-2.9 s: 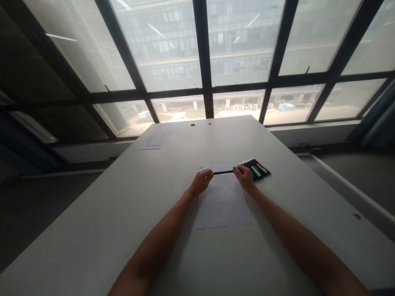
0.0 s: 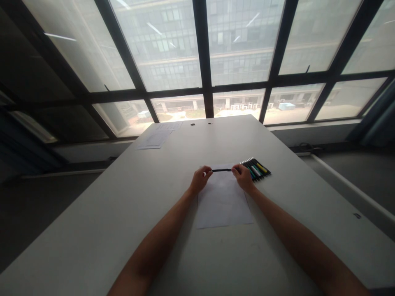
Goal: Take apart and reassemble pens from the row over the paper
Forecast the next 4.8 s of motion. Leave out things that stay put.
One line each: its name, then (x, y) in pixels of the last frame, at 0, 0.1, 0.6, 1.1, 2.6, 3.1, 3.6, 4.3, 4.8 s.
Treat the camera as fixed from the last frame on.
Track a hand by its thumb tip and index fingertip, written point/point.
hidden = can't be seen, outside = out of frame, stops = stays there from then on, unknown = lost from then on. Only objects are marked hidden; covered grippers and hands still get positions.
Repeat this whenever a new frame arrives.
black pen barrel: (224, 170) (224, 170) (225, 170) (225, 170) (226, 169) (229, 167) (235, 162) (224, 171) (224, 171)
thin pen ink refill: hidden hidden hidden hidden hidden (216, 168) (210, 163) (221, 173) (221, 173)
left hand: (212, 172)/(211, 172) (212, 172)/(211, 174) (214, 174)/(212, 169) (212, 172)/(212, 172) (212, 174)/(214, 173) (210, 170)/(211, 171) (205, 167)/(206, 168) (213, 172)/(213, 173) (213, 173)/(214, 173)
right hand: (232, 169)/(232, 171) (232, 169)/(233, 171) (232, 169)/(233, 171) (232, 168)/(233, 171) (234, 168)/(235, 167) (238, 166)/(238, 164) (243, 164)/(243, 162) (230, 174)/(229, 173) (227, 174)/(226, 171)

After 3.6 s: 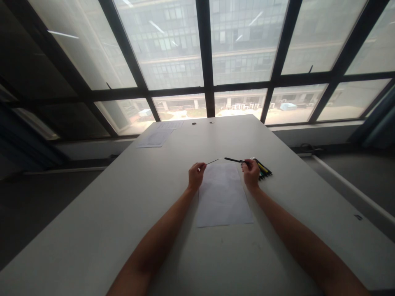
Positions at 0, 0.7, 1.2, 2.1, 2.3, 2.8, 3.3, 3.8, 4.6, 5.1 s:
black pen barrel: (236, 161) (225, 171) stops
thin pen ink refill: (210, 162) (222, 172) (221, 172) (222, 172) (223, 173) stops
left hand: (206, 166)/(207, 167) (214, 171)/(214, 172) (214, 172)/(215, 172) (213, 173)/(214, 173) (214, 174)/(215, 173) (210, 172)/(213, 170) (210, 170)/(211, 170) (210, 170)/(211, 171) (207, 169)/(210, 168) (211, 172)/(213, 169)
right hand: (244, 164)/(244, 161) (231, 174)/(230, 173) (227, 173)/(226, 170) (230, 174)/(228, 174) stops

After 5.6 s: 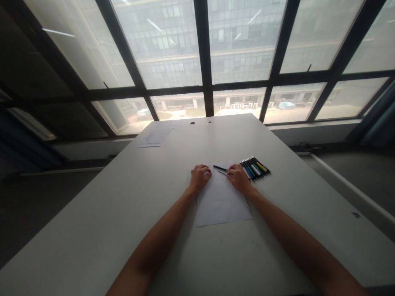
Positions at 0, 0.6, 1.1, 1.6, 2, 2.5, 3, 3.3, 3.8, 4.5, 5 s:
small silver pen tip: hidden hidden hidden hidden hidden hidden (200, 170) (201, 179) (202, 178) (211, 172) hidden
left hand: (210, 173)/(211, 173) (210, 169)/(210, 168) (211, 171)/(211, 166) (213, 172)/(212, 167) (213, 172)/(212, 168) (215, 175)/(215, 170) (207, 163)/(209, 163) (202, 172)/(203, 171) (204, 180)/(205, 179) (213, 171)/(211, 171) (216, 175)/(215, 172)

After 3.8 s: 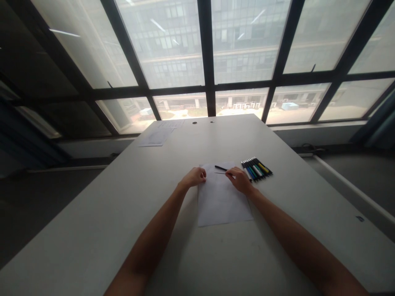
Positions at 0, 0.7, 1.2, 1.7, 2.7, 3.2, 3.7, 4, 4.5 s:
black pen barrel: (225, 169) (225, 169) (225, 169) (224, 170) (229, 166) (232, 163) (230, 165) (225, 168) (224, 169)
thin pen ink refill: (223, 173) (222, 173) (222, 173) (221, 175) (209, 162) (209, 163) (213, 165) (213, 168) hidden
small silver pen tip: (203, 178) (212, 172) hidden hidden hidden hidden hidden hidden hidden
left hand: (205, 180)/(207, 179) (214, 172)/(212, 171) (217, 175)/(216, 172) (217, 176)/(217, 175) (204, 165)/(205, 166) (205, 166)/(206, 166) (206, 166)/(207, 166) (210, 169)/(211, 168) (211, 170)/(212, 170)
right hand: (227, 174)/(225, 176) (227, 174)/(225, 175) (226, 174)/(224, 176) (225, 175)/(224, 177) (235, 168)/(234, 169) (240, 165)/(238, 166) (238, 166)/(236, 167) (233, 168)/(232, 169) (233, 169)/(231, 169)

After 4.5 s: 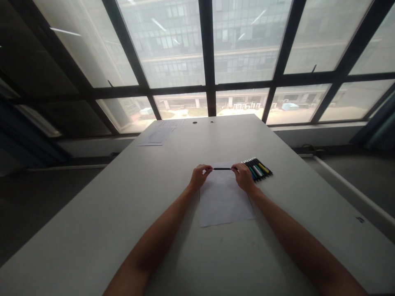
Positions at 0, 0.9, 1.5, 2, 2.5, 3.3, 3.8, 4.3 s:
right hand: (233, 169)/(231, 169) (232, 169)/(230, 170) (230, 171)/(229, 171) (230, 171)/(228, 172) (228, 174)/(226, 171) stops

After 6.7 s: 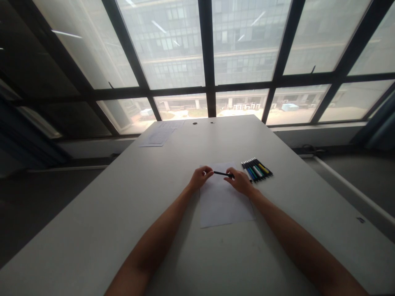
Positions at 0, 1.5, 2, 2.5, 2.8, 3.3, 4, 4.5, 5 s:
black pen barrel: (223, 174) (224, 173) (224, 174) (229, 170) (240, 175) (242, 176) (240, 172) stops
small silver pen tip: hidden hidden hidden (218, 177) (233, 185) (233, 186) (229, 167) hidden hidden
left hand: (214, 172)/(212, 173) (214, 173)/(213, 172) (213, 171)/(212, 171) (215, 172)/(215, 177) (209, 167)/(213, 173) (210, 168)/(213, 172) (219, 181)/(220, 173) stops
right hand: (226, 178)/(226, 174) (227, 176)/(226, 175) (226, 176)/(225, 174) (238, 163)/(237, 165) (248, 159)/(245, 165) (246, 160)/(240, 164) (231, 168)/(231, 168) (226, 175)/(229, 177) (227, 173)/(230, 176)

